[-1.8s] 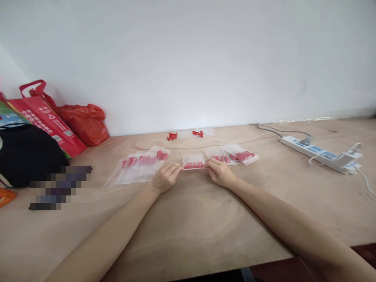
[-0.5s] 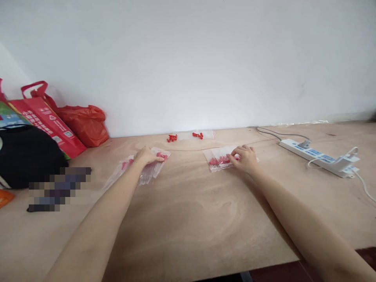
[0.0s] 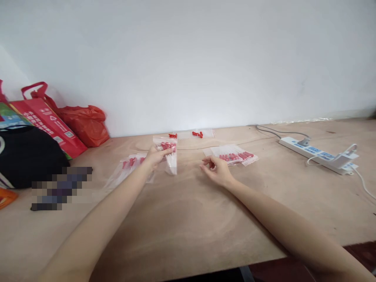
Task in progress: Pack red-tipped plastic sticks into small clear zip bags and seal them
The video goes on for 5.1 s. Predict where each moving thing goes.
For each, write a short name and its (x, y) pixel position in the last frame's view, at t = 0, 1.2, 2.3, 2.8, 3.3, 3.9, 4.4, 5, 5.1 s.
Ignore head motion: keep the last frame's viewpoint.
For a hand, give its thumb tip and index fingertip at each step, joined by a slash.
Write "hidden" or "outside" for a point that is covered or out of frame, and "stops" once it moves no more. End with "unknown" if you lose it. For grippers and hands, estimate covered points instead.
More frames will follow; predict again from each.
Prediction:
clear zip bag of red-tipped sticks: (167, 154) (185, 169) (192, 165) (193, 164) (190, 165) (186, 165) (189, 164) (195, 164) (199, 161)
left hand: (175, 151)/(171, 148) (185, 162)/(185, 162) (185, 179)/(190, 178) (182, 176)/(184, 175) (186, 175)/(188, 172) (193, 178)/(193, 178) (182, 175)/(183, 176) (181, 177)/(181, 169) (179, 174)/(178, 167)
right hand: (202, 167)/(202, 162) (190, 181)/(197, 183) (204, 175)/(198, 174) (207, 171)/(207, 173) (204, 172)/(204, 175) (197, 176)/(197, 177) (205, 171)/(203, 173) (209, 167)/(202, 169) (213, 164)/(206, 165)

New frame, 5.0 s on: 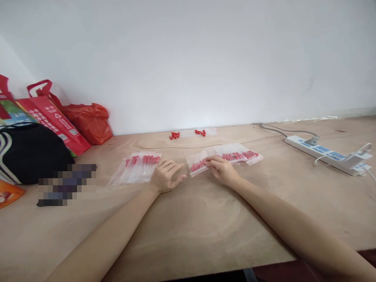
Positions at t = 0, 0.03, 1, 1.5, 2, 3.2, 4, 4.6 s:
clear zip bag of red-tipped sticks: (199, 162) (203, 159) (229, 154) (232, 152) stops
clear zip bag of red-tipped sticks: (149, 166) (149, 166) (160, 163) (166, 161) (188, 168) (189, 164) (188, 163) (193, 161)
right hand: (213, 165)/(205, 167) (216, 162)/(209, 163) (228, 156)/(231, 161) (191, 176)/(192, 163) (200, 166)/(193, 163) (203, 172)/(204, 174) (201, 172)/(198, 173) (204, 169)/(202, 169)

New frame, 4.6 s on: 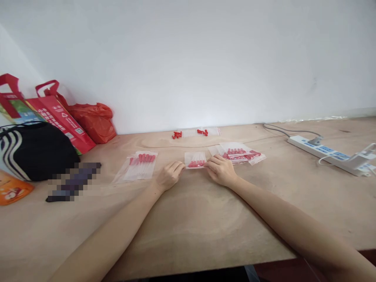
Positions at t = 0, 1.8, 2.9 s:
clear zip bag of red-tipped sticks: (196, 160) (213, 151) (213, 150)
clear zip bag of red-tipped sticks: (145, 164) (145, 156) (192, 164)
left hand: (184, 169)/(185, 169) (152, 151)/(147, 148) (185, 174)/(187, 175)
right hand: (207, 167)/(205, 168) (213, 160)/(212, 161) (205, 169)/(204, 171)

